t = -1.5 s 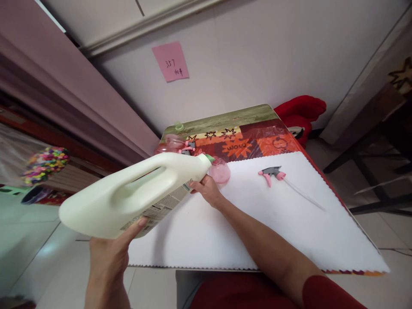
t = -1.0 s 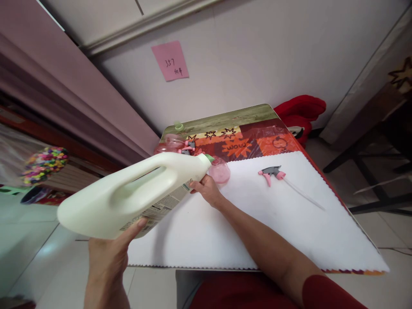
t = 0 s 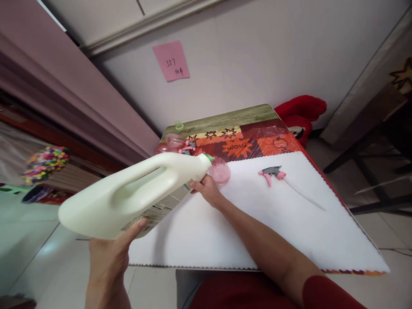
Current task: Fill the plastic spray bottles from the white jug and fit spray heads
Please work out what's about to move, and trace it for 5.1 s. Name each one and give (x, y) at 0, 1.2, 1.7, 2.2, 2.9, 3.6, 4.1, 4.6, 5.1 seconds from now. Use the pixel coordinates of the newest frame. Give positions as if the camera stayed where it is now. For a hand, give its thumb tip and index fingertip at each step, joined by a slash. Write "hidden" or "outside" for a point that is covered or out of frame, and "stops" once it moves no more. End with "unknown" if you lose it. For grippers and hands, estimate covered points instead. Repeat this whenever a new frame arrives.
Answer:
white jug with green spout: (139, 196) (167, 190) (147, 198) (136, 206) stops
pink translucent spray bottle: (220, 172) (220, 172) (220, 172) (220, 172) (220, 172) (224, 189) (223, 196) (218, 196) (220, 203)
pink and grey spray head with tube: (272, 173) (272, 173) (272, 173) (272, 173) (272, 173) (302, 111) (241, 135) (242, 134) (227, 164)
left hand: (147, 214)/(128, 200) (145, 206)/(116, 199) (128, 207)/(123, 206) (129, 234)/(117, 236) (224, 184)/(205, 172) (233, 201)/(212, 186) (232, 210)/(214, 191) (224, 211)/(210, 189) (208, 209)/(220, 194)
right hand: (187, 183)/(188, 177) (183, 192)/(190, 170) (178, 212)/(183, 188) (184, 215)/(186, 209) (278, 177)/(282, 174) (282, 131)/(280, 131) (231, 155)/(243, 149) (232, 149)/(239, 147) (216, 170)/(220, 165)

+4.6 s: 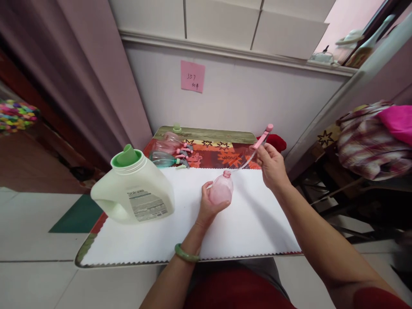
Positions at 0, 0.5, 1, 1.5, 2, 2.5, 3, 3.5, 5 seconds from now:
pink translucent spray bottle: (221, 190) (226, 194) (220, 199) (222, 200) (222, 202) (228, 198) (225, 202) (228, 196) (226, 200)
pink and grey spray head with tube: (263, 138) (241, 160) (238, 173) (245, 177) (250, 180) (249, 175) (246, 186) (250, 178) (247, 177)
left hand: (229, 202)/(214, 184) (220, 195)/(223, 188) (205, 189)/(225, 192) (205, 190)/(228, 200) (209, 190)/(224, 198) (232, 208)/(221, 191) (213, 190)/(232, 194) (225, 202)/(221, 191) (215, 191)/(231, 198)
right hand: (258, 145)/(256, 147) (236, 161)/(234, 161) (236, 173)/(229, 173) (234, 176)/(233, 179) (234, 175)/(235, 186) (238, 169)/(232, 180) (231, 180)/(230, 190) (240, 170)/(234, 178) (236, 171)/(230, 180)

